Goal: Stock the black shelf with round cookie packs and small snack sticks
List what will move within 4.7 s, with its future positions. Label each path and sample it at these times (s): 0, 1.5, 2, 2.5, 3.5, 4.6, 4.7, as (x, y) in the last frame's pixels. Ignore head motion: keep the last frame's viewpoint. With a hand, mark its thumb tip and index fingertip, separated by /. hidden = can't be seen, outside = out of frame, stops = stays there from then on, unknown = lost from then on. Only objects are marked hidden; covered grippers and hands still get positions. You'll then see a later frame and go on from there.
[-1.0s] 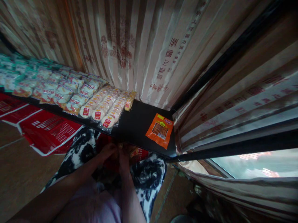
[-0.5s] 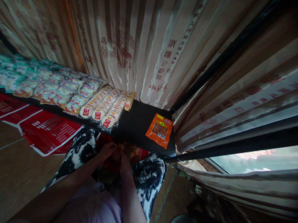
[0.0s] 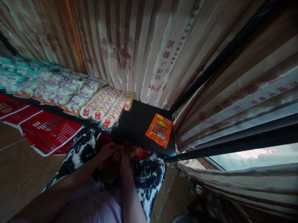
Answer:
small yellow snack stick pack: (120, 148) (115, 150) (118, 150) (118, 152) (123, 143) (128, 126) (128, 125)
left hand: (116, 148)/(117, 148) (113, 146)/(113, 147) (115, 153)/(114, 151) (112, 161)/(114, 156) (120, 144)/(118, 145) (124, 132)/(124, 129) (123, 132)/(125, 128)
right hand: (121, 150)/(121, 145) (121, 148)/(121, 144) (121, 148)/(123, 144) (116, 153)/(117, 148) (125, 146)/(122, 141) (128, 133)/(129, 129) (128, 132)/(130, 128)

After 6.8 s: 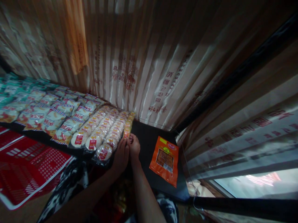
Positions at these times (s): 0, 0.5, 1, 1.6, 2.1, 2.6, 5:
left hand: (127, 146)/(128, 139) (126, 146)/(127, 139) (126, 146)/(127, 139) (126, 146)/(127, 138) (128, 152)/(132, 146) (124, 181)/(129, 171) (113, 192)/(112, 190)
right hand: (128, 138)/(129, 135) (128, 137)/(129, 135) (128, 137)/(129, 134) (128, 136)/(129, 132) (132, 144)/(132, 139) (131, 170)/(126, 163) unknown

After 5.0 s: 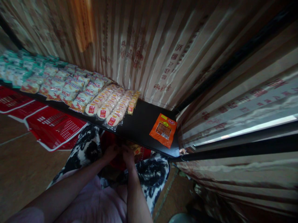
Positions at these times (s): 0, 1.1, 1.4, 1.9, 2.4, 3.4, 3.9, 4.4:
small yellow snack stick pack: hidden (116, 148) (117, 148) (122, 142) (126, 140) (127, 140) (128, 142) (128, 143)
left hand: (120, 149)/(120, 149) (114, 142)/(116, 142) (115, 140)/(117, 141) (117, 137)/(118, 136) (119, 140)/(120, 136) (119, 146)/(121, 143) (121, 149)/(122, 147) (119, 150)/(122, 148)

